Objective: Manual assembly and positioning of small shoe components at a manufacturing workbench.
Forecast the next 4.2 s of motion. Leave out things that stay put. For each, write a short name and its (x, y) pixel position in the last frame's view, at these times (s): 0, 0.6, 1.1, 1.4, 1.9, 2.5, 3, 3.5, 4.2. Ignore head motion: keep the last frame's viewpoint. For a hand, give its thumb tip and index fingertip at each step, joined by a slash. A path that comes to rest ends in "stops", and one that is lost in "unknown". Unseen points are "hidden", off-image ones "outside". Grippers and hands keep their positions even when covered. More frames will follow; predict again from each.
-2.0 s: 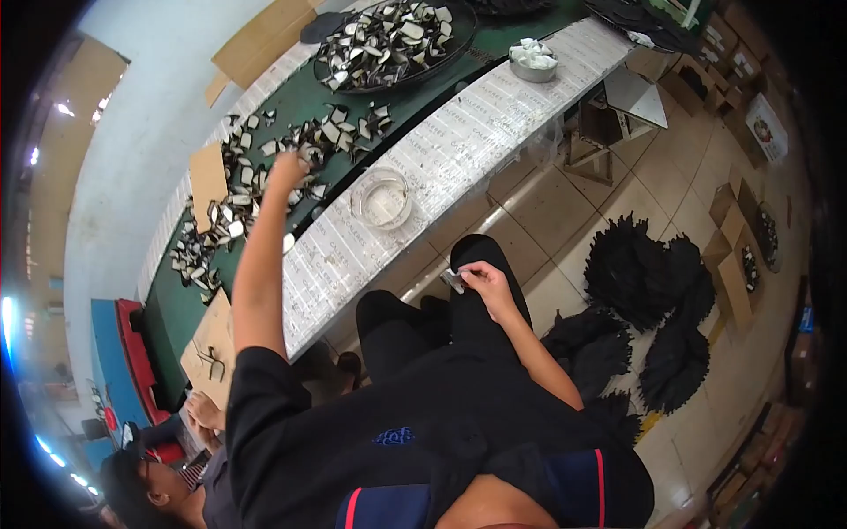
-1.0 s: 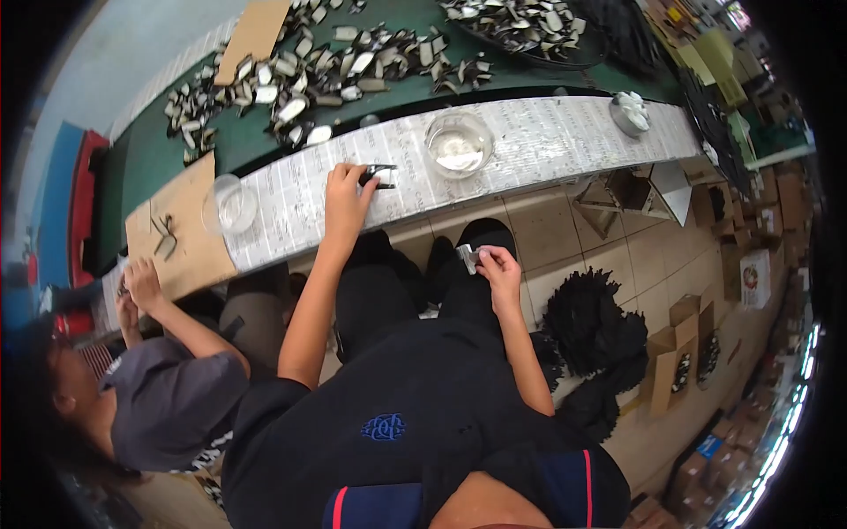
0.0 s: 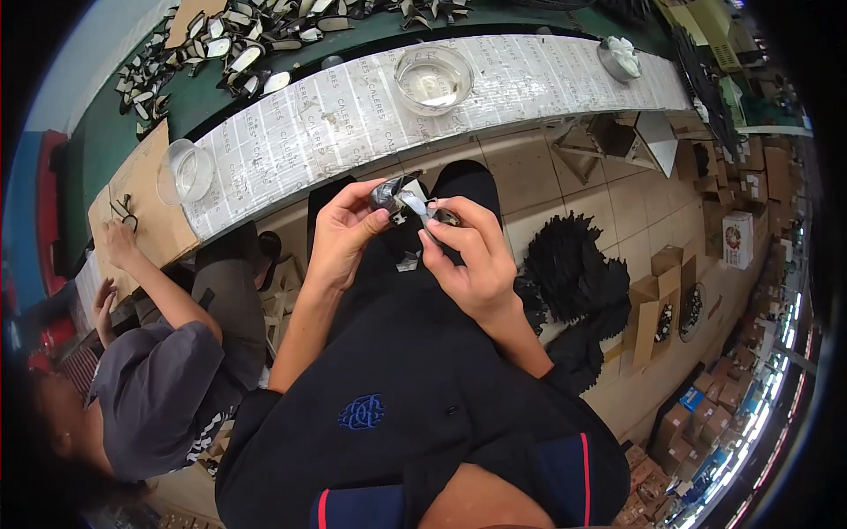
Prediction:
gray metal tool with white pad: (422, 209) (427, 208) (447, 197) (436, 198) (472, 186) (439, 204) (476, 182) (470, 188) (446, 202)
black shoe heel piece with white lining: (394, 194) (401, 190) (407, 189) (407, 194) (413, 195) (407, 191) (411, 187) (414, 185) (403, 181)
left hand: (387, 212)/(385, 180) (391, 207)/(392, 178) (400, 206)/(400, 179) (402, 209)/(402, 181) (392, 204)/(398, 182) (394, 201)/(398, 184) (389, 195)/(396, 179) (389, 193)/(401, 178) (390, 194)/(393, 174)
right hand: (425, 235)/(437, 221) (438, 232)/(448, 215) (460, 214)/(470, 199) (444, 216)/(453, 202) (485, 202)/(497, 188) (447, 223)/(457, 205) (481, 198)/(496, 186) (479, 207)/(494, 193) (467, 206)/(475, 193)

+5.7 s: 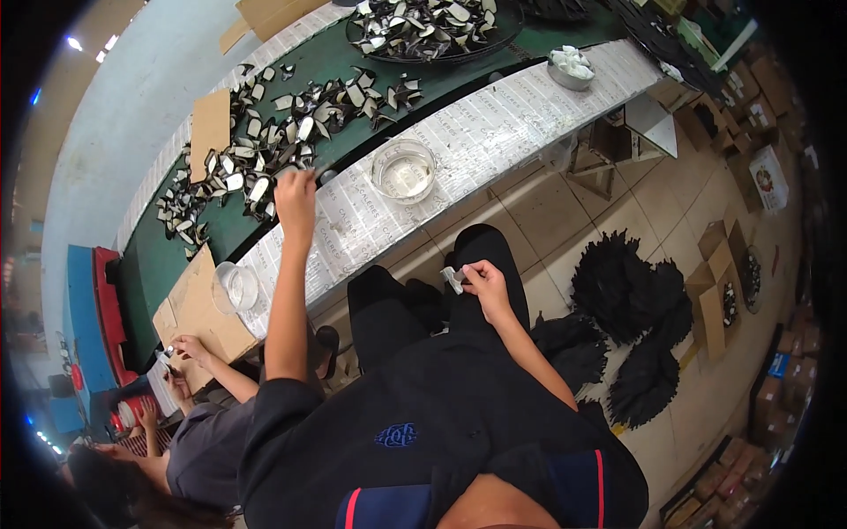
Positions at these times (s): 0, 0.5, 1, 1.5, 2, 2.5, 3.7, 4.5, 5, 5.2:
gray metal tool with white pad: (453, 278) (440, 276) (443, 269) (420, 259) (375, 283) (382, 286) (386, 280) (430, 257) (401, 274) (391, 278)
black shoe heel piece with white lining: (307, 169) (330, 220) (358, 278) (356, 277) (358, 278) (369, 275) (379, 279) stops
left hand: (313, 178)/(310, 175) (330, 225)/(322, 211) (365, 287)/(346, 273) (352, 295)/(347, 270) (354, 293)/(349, 275) (364, 291)/(362, 272) (376, 293)/(371, 277) (364, 290)/(370, 279) (375, 289)/(377, 277) (382, 290)/(378, 278)
right hand: (465, 267)/(465, 272) (457, 267)/(452, 266) (458, 256)/(460, 261) (441, 251)/(432, 248) (393, 304)/(397, 293) (392, 312)/(399, 302) (403, 297)/(395, 279) (446, 253)/(439, 241) (416, 290)/(407, 266) (406, 297)/(394, 274)

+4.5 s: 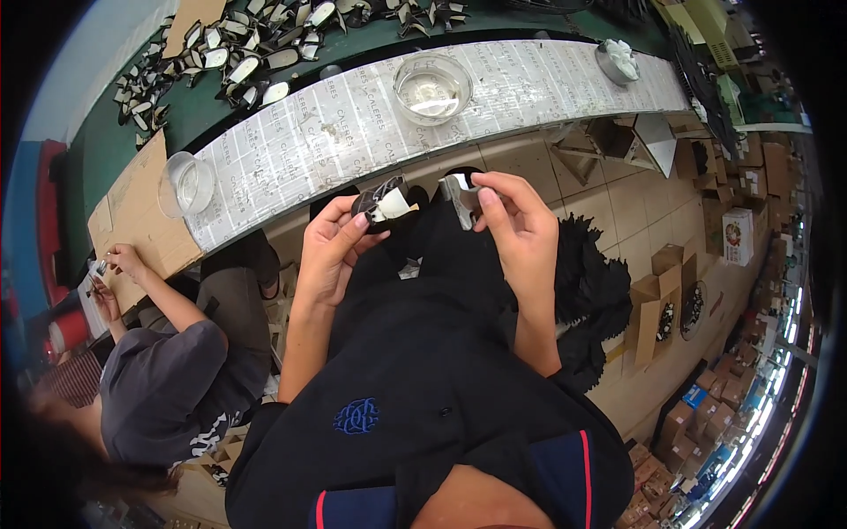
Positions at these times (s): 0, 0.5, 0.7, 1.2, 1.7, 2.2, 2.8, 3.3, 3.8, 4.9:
gray metal tool with white pad: (461, 196) (427, 207) (415, 210) (450, 188) (425, 207) (431, 207) (423, 210) (434, 206) (433, 209) (438, 213)
left hand: (362, 215)/(369, 203) (375, 217)/(378, 202) (384, 219)/(380, 203) (376, 216)/(381, 201) (372, 208)/(379, 202) (370, 206)/(377, 200) (367, 204)/(378, 201) (373, 205)/(381, 202) (375, 205)/(381, 197) (298, 51)/(294, 41)
right hand: (482, 197)/(477, 180) (439, 231)/(439, 200) (425, 236)/(422, 206) (458, 207)/(462, 182) (441, 224)/(441, 196) (437, 225)/(442, 198) (432, 229)/(438, 203) (447, 218)/(452, 192) (456, 207)/(449, 184) (455, 210)/(448, 204)

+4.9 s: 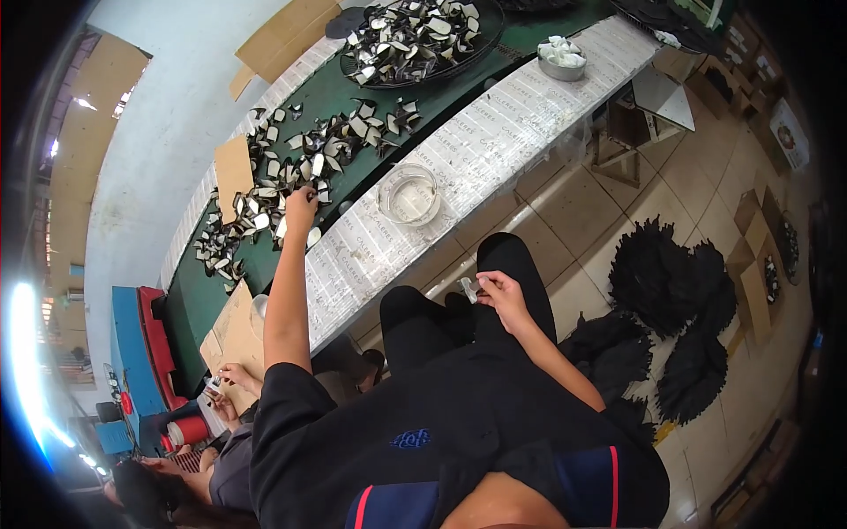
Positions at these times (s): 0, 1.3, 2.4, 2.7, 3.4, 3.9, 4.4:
gray metal tool with white pad: (471, 288) (398, 300) (415, 300) (405, 305) (421, 296) (407, 305) (411, 302)
black shoe heel piece with white lining: (308, 193) (402, 299) stops
left hand: (318, 199)/(312, 192) (401, 312)/(395, 290) (401, 315)/(401, 295) (406, 316)/(402, 296) (397, 315)/(402, 298) (392, 314)/(398, 301) unknown
right hand: (483, 280)/(478, 277) (416, 320)/(402, 305) (433, 306)/(424, 289) (422, 315)/(408, 301) (435, 298)/(428, 281) (419, 315)/(413, 299) (425, 311)/(419, 294)

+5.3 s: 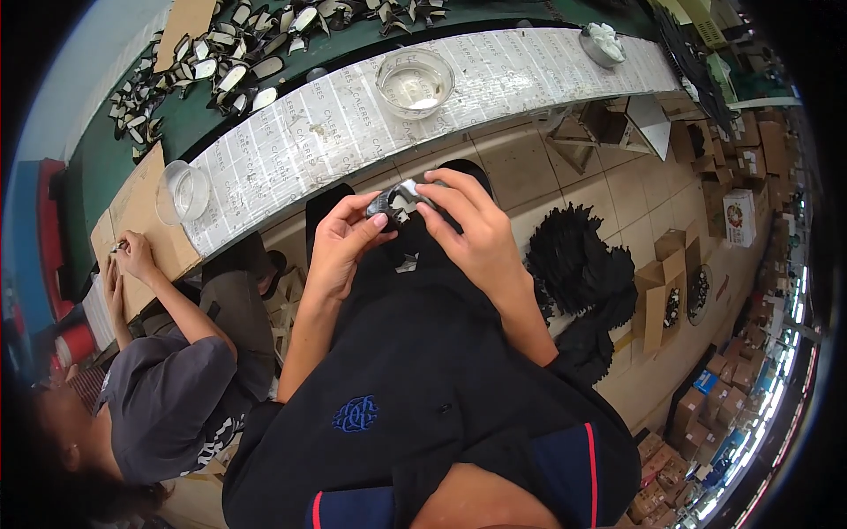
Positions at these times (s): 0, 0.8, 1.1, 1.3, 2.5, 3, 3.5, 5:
gray metal tool with white pad: (414, 193) (430, 204) (426, 221) (422, 226) (434, 213) (428, 217) (397, 205) (422, 210)
black shoe heel piece with white lining: hidden hidden hidden hidden (286, 78) (348, 223) (369, 206) (388, 197)
left hand: (382, 218)/(383, 197) (367, 210)/(365, 192) unknown
right hand: (424, 213)/(424, 191) (452, 200)/(448, 184) (441, 215)/(435, 208) (435, 214)/(427, 211) (450, 204)/(441, 202) (446, 207)/(438, 204) (410, 224)/(408, 205) (441, 213)/(441, 193)

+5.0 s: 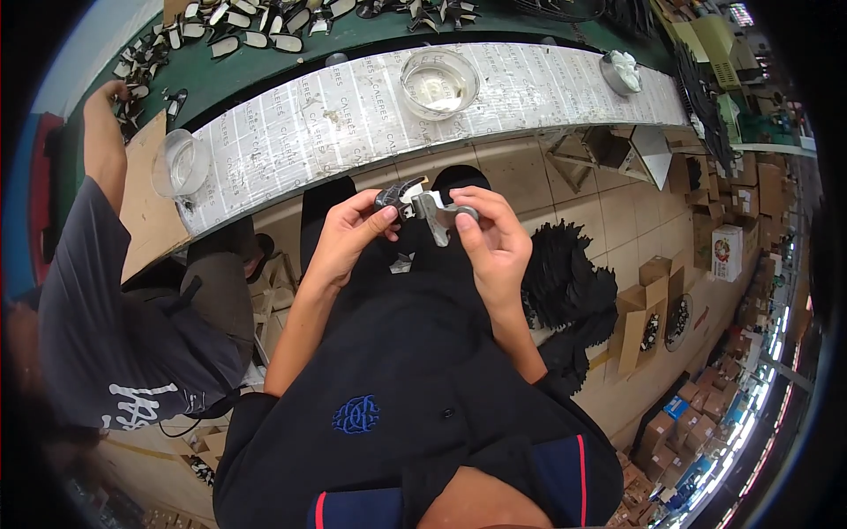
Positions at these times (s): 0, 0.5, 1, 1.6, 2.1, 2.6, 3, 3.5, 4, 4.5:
gray metal tool with white pad: (437, 214) (422, 204) (427, 202) (455, 203) (433, 203) (430, 203) (427, 205) (454, 194) (452, 193) (431, 199)
left hand: (393, 211)/(400, 202) (399, 217)/(405, 201) (400, 217)/(405, 200) (386, 206)/(396, 202) (385, 201)/(396, 201) (387, 200)/(397, 200) (388, 203)/(398, 201) (385, 201)/(396, 199) stops
right hand: (455, 220)/(458, 200) (439, 222)/(443, 202) (438, 220)/(442, 200) (469, 211)/(475, 191) (441, 222)/(450, 200) (434, 222)/(446, 200) (430, 224)/(442, 202) (458, 212)/(468, 192) (455, 210)/(466, 193) (437, 217)/(447, 196)

